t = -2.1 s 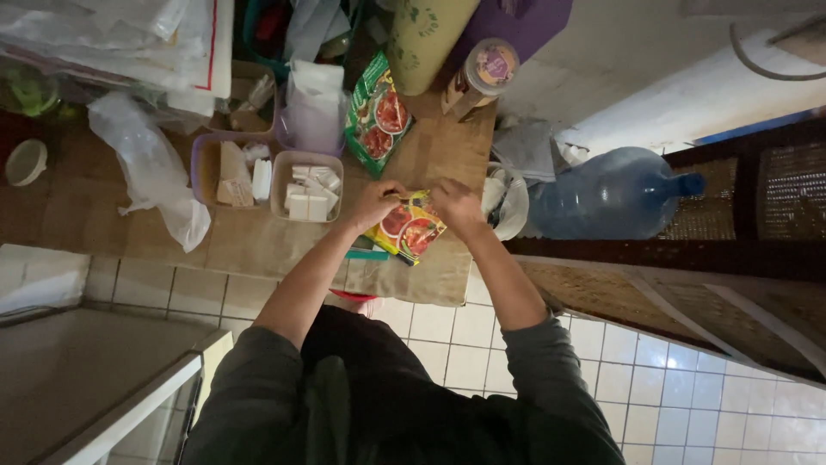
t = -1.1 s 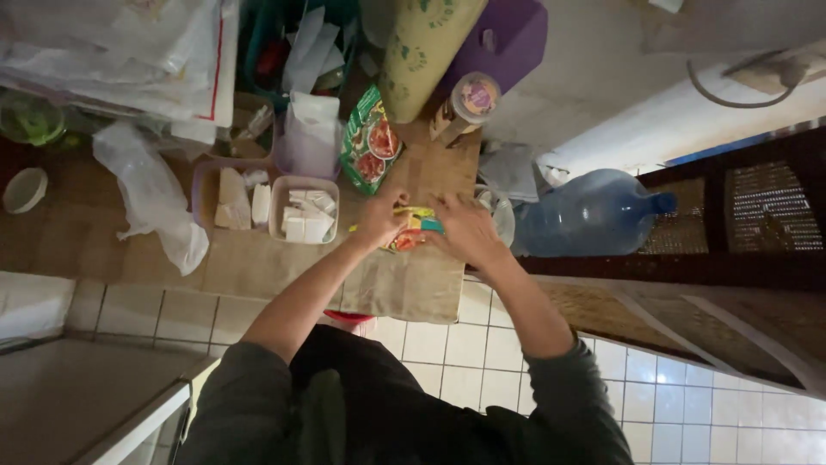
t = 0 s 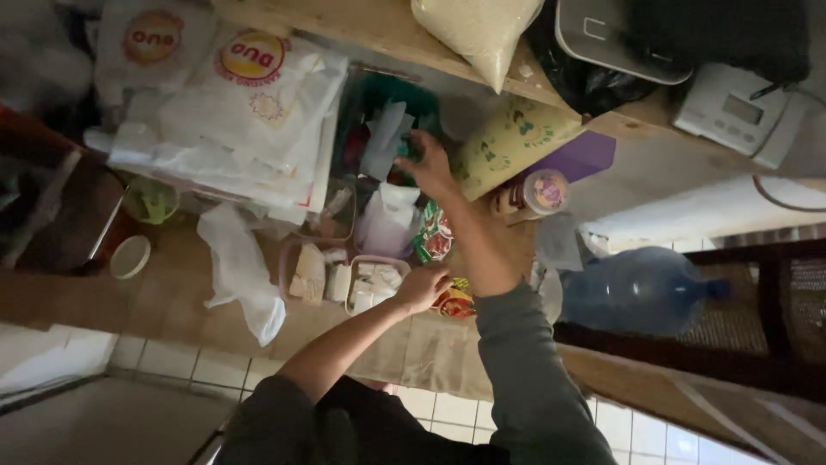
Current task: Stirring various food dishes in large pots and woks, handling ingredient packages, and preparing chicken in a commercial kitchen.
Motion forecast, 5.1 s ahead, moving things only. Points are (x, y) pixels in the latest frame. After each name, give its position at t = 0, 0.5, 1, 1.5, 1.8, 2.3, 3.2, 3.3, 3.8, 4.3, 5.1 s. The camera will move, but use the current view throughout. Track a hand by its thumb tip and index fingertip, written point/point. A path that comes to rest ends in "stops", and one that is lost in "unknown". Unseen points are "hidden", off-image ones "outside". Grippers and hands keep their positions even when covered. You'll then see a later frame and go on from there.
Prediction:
yellow seasoning packet: (454, 297) (467, 307) (527, 375) outside outside outside outside outside outside (809, 180) (664, 34)
green seasoning packet: (434, 234) (453, 249) (649, 448) outside outside outside outside outside outside (812, 191) (671, 43)
left hand: (452, 281)/(446, 279) (456, 299)/(454, 293) (528, 360)/(525, 353) outside outside outside outside outside outside (783, 187)/(787, 175) (650, 45)/(652, 41)
right hand: (400, 160)/(411, 132) (464, 226)/(460, 221) outside outside outside outside outside outside outside outside (674, 26)/(674, 25)

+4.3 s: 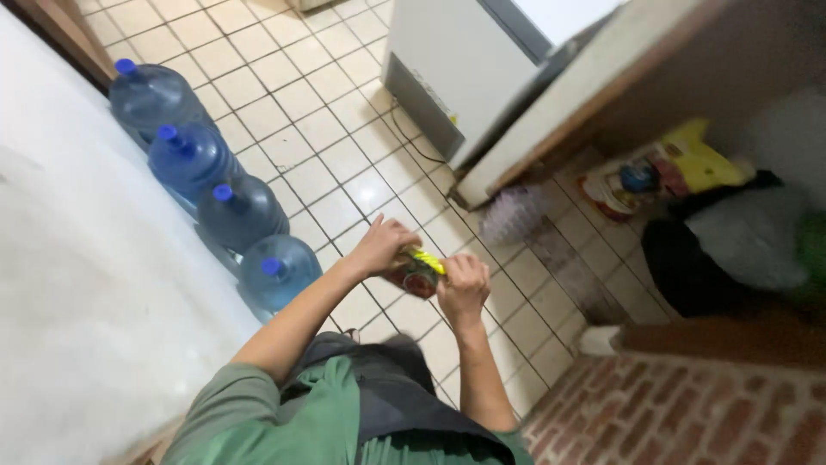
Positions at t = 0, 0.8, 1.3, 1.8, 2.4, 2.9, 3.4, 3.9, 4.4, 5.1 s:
yellow seasoning packet: (427, 261) outside outside outside outside outside outside outside outside outside
green seasoning packet: (416, 278) (318, 12) outside outside outside outside outside outside outside outside
left hand: (406, 263)/(416, 246) (300, 8)/(307, 5) outside outside outside outside outside outside outside outside
right hand: (442, 273)/(439, 263) outside outside outside outside outside outside outside outside outside

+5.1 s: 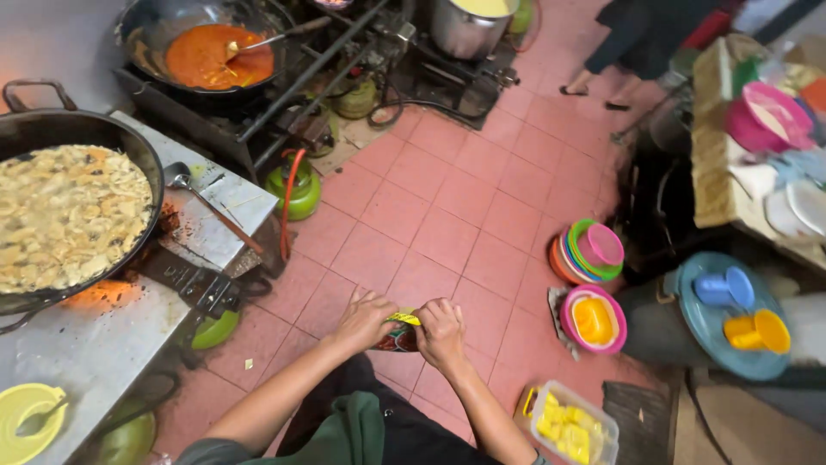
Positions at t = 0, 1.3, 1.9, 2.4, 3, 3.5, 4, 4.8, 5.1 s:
yellow seasoning packet: (404, 318) (345, 99) (307, 105) (302, 99) (300, 96) (305, 98) (308, 104) (300, 103) (299, 103)
green seasoning packet: (396, 337) (361, 111) (325, 110) (320, 98) (317, 94) (323, 98) (327, 107) (318, 103) (316, 100)
black-handled metal spatula: (274, 39) (274, 39) outside outside outside (280, 25) (238, 53) outside (155, 3)
left hand: (395, 326)/(393, 315) (353, 121)/(346, 116) (324, 122)/(318, 123) (323, 110)/(318, 112) (321, 109)/(314, 109) (326, 113)/(319, 115) (326, 120)/(320, 121) (319, 117)/(311, 118) (318, 113)/(313, 117)
right hand: (418, 325)/(416, 320) (322, 55)/(303, 35) outside outside outside (289, 15)/(287, 24) (259, 57)/(273, 67) outside outside

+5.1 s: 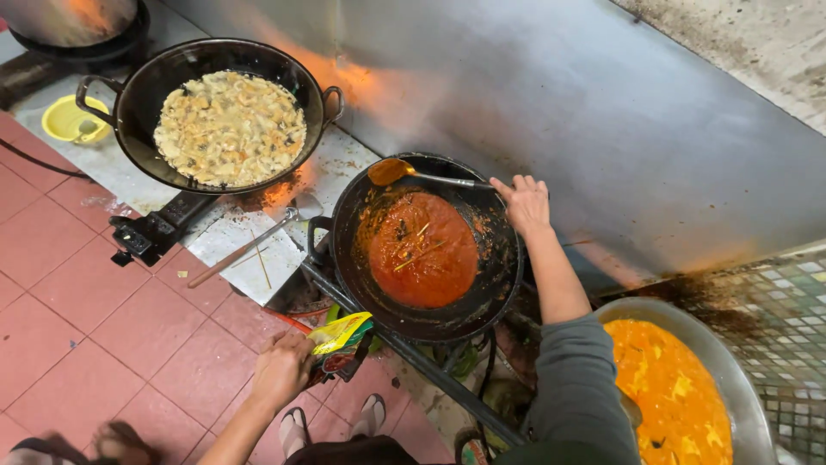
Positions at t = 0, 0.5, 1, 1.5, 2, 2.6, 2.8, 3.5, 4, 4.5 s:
yellow seasoning packet: (337, 332) (338, 328) (337, 328) (312, 331) (360, 400) outside outside outside outside outside
green seasoning packet: (342, 355) (341, 354) (337, 355) (303, 354) (337, 416) outside outside outside outside outside
black-handled metal spatula: (439, 178) (489, 182) (519, 233) (440, 254) (420, 309) hidden hidden hidden hidden hidden
left hand: (315, 357)/(311, 350) (314, 354)/(313, 346) (311, 354)/(310, 343) (280, 348)/(284, 336) (321, 395)/(336, 390) outside outside outside outside outside
right hand: (512, 198)/(491, 179) (545, 194)/(530, 183) (560, 247)/(563, 243) (474, 288)/(475, 268) (409, 430)/(420, 391) outside outside outside outside outside

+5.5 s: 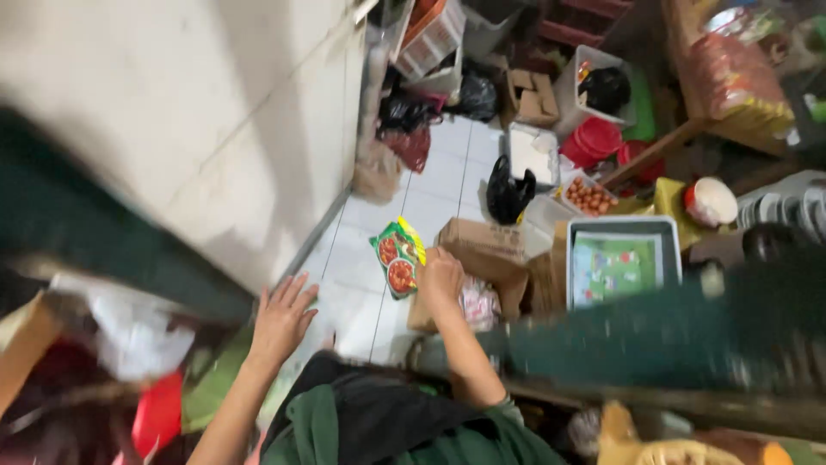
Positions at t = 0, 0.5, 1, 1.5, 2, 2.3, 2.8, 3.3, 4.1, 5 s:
yellow seasoning packet: (412, 240) (488, 145) (515, 43) outside outside outside hidden hidden hidden hidden
green seasoning packet: (396, 258) (472, 157) (499, 54) outside outside hidden hidden hidden hidden hidden
left hand: (313, 314)/(314, 289) (414, 152)/(424, 134) (453, 66)/(461, 49) outside outside outside (453, 40)/(438, 35) (482, 121)/(468, 121) (372, 279)/(356, 294) outside
right hand: (421, 267)/(427, 262) (493, 168)/(499, 166) (522, 57)/(524, 54) outside outside outside (435, 32)/(430, 35) (462, 94)/(458, 98) (368, 248)/(367, 250) outside

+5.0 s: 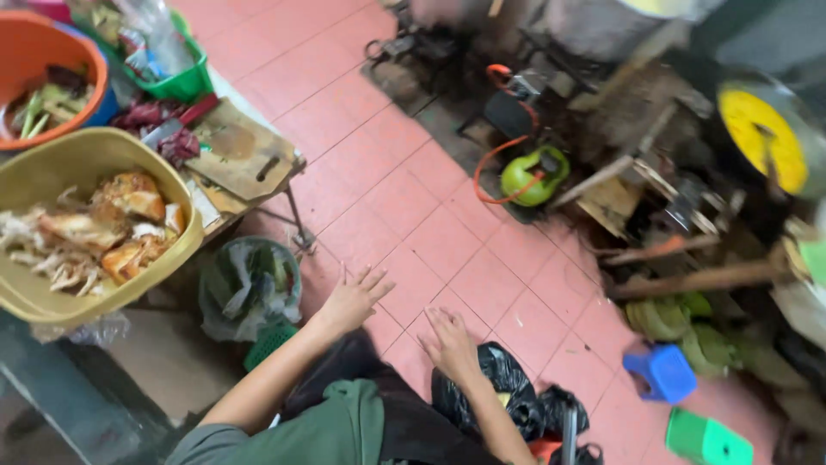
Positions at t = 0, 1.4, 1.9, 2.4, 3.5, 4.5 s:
left hand: (369, 318)/(391, 286) outside outside outside outside outside
right hand: (420, 341)/(428, 311) outside outside outside outside outside

